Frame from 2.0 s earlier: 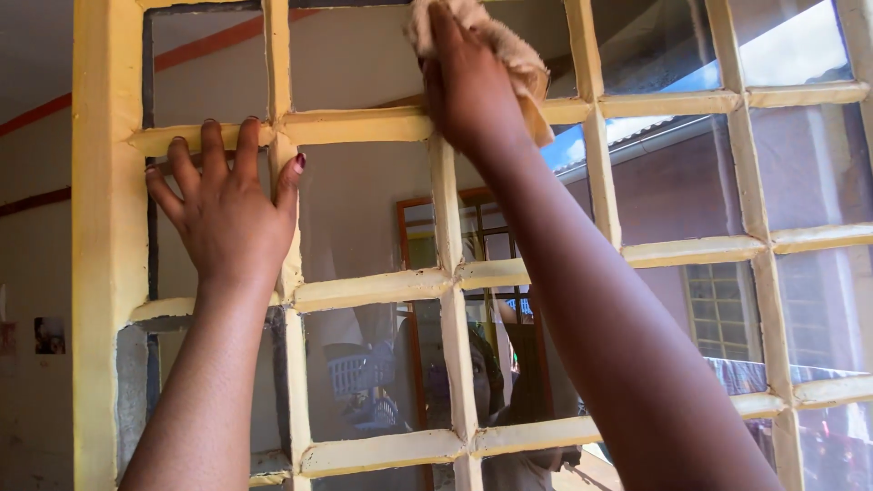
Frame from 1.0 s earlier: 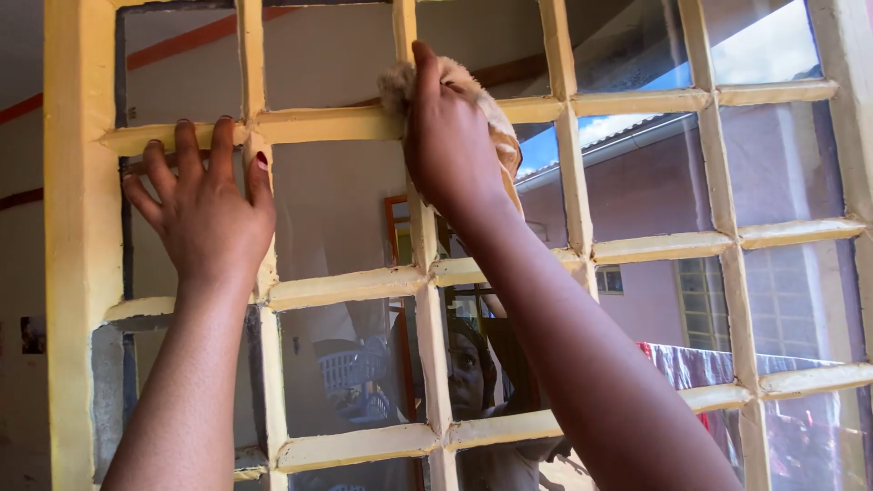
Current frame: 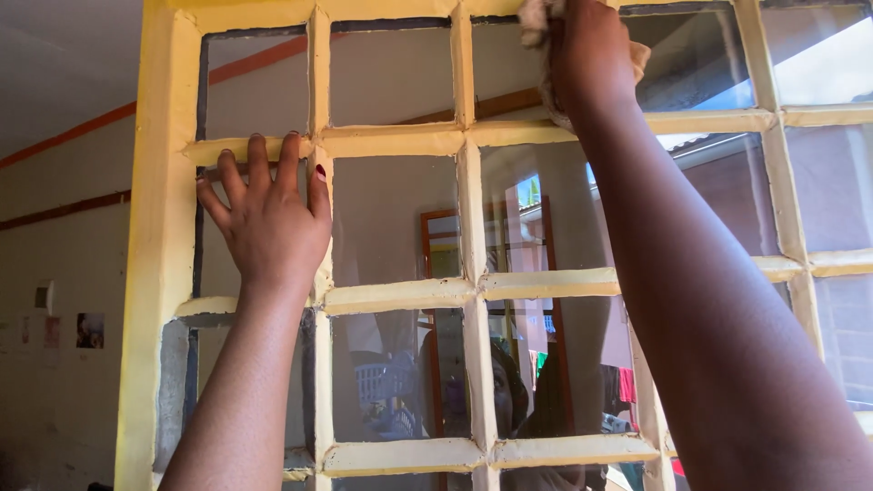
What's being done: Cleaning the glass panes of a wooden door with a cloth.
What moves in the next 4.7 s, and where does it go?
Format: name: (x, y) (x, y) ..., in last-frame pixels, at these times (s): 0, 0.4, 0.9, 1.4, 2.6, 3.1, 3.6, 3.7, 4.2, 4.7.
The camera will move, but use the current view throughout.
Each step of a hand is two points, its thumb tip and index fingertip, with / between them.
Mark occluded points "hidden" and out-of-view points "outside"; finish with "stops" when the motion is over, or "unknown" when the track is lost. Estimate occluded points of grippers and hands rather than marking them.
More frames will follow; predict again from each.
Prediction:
beige cleaning cloth: (580, 52) (604, 111) (556, 125) (546, 131) (637, 145) (735, 89) (688, 85) (689, 104) (761, 106) (717, 61)
left hand: (316, 177)/(291, 138) (317, 179)/(293, 141) (323, 182)/(295, 143) (321, 183)/(295, 145) (324, 188)/(306, 159) (485, 197)/(463, 138) (549, 206)/(534, 149) (549, 207)/(535, 150) (540, 212)/(521, 156) (544, 213)/(515, 157)
right hand: (565, 19)/(574, 5) (581, 91)/(594, 78) (509, 104)/(517, 69) (527, 139)/(533, 96) (621, 163)/(622, 110) (771, 36)/(797, 11) (646, 97)/(668, 48) (654, 126)/(672, 76) (729, 84)/(764, 47) (650, 54)/(661, 41)

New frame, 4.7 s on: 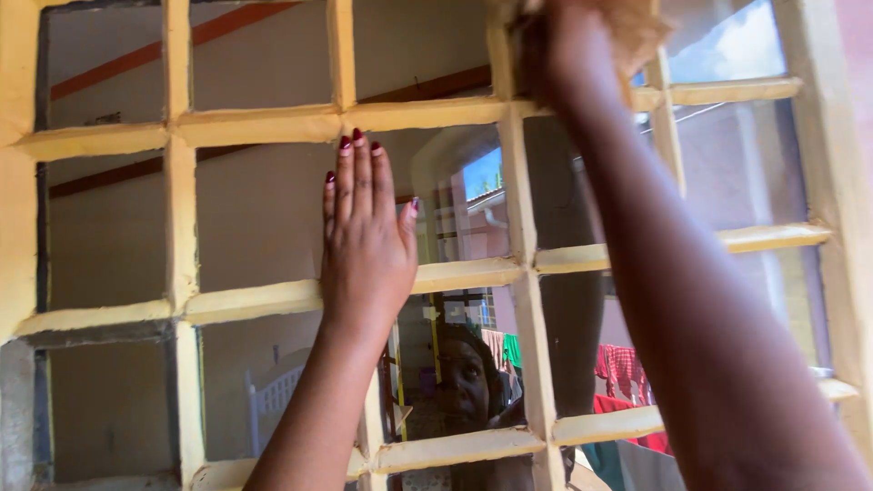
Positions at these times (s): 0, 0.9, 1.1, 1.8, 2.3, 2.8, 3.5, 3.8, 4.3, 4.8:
beige cleaning cloth: (593, 34) (601, 41) (555, 64) (638, 50) (625, 95) (778, 49) (703, 102) (692, 34) (768, 35) (711, 89)
left hand: (412, 203)/(373, 145) (411, 205)/(371, 149) (408, 205)/(369, 150) (403, 206)/(363, 149) (398, 208)/(361, 153) (527, 135)/(487, 83) (550, 120)/(509, 80) (550, 122)/(512, 82) (542, 125)/(507, 89) (532, 134)/(494, 97)
right hand: (527, 29)/(539, 15) (540, 27)/(558, 2) (523, 73)/(528, 5) (602, 40)/(614, 18) (611, 112)/(593, 46) (785, 20)/outside (672, 95)/(678, 46) (676, 14)/outside (739, 3)/outside (670, 72)/(692, 37)

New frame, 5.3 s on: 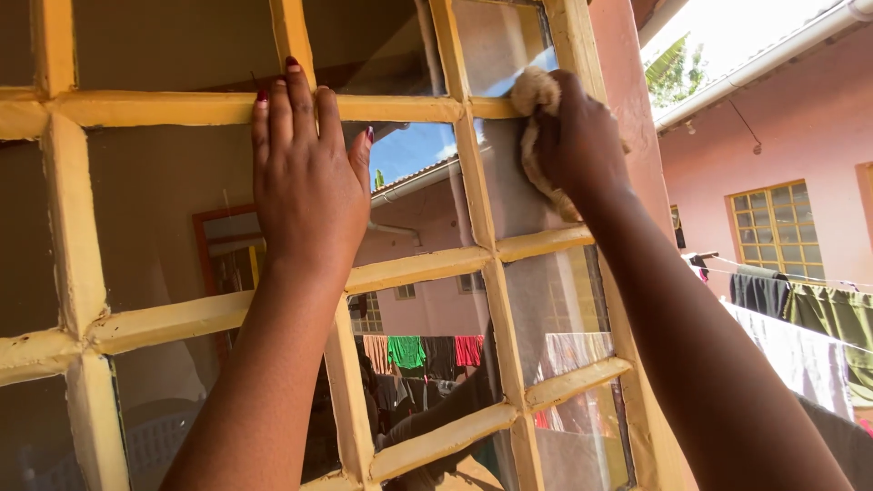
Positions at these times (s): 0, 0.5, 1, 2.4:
beige cleaning cloth: (552, 130) (504, 165) (553, 292) (533, 471)
left hand: (367, 132)/(320, 85) (360, 135)/(309, 89) (347, 136)/(307, 87) (514, 447)/(521, 404)
right hand: (542, 111)/(550, 77) (490, 188)/(497, 133) (555, 326)/(548, 271) outside/(568, 461)

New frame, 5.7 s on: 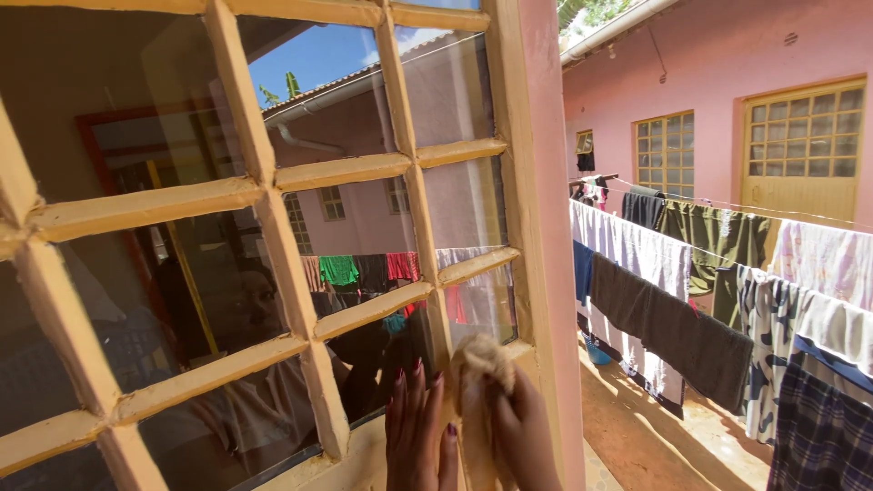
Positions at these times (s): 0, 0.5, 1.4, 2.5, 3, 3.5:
beige cleaning cloth: (483, 371) (452, 377) (493, 333) (482, 299) (431, 348) (306, 415)
left hand: (447, 467)/(434, 416) (448, 374)/(452, 340) (529, 344)/(522, 305) (517, 325)/(482, 287) (467, 370)/(426, 338) (296, 474)/(287, 414)
right hand: (488, 390)/(482, 365) (401, 417)/(433, 368) (505, 372)/(513, 344) (483, 425)/(498, 382) unknown

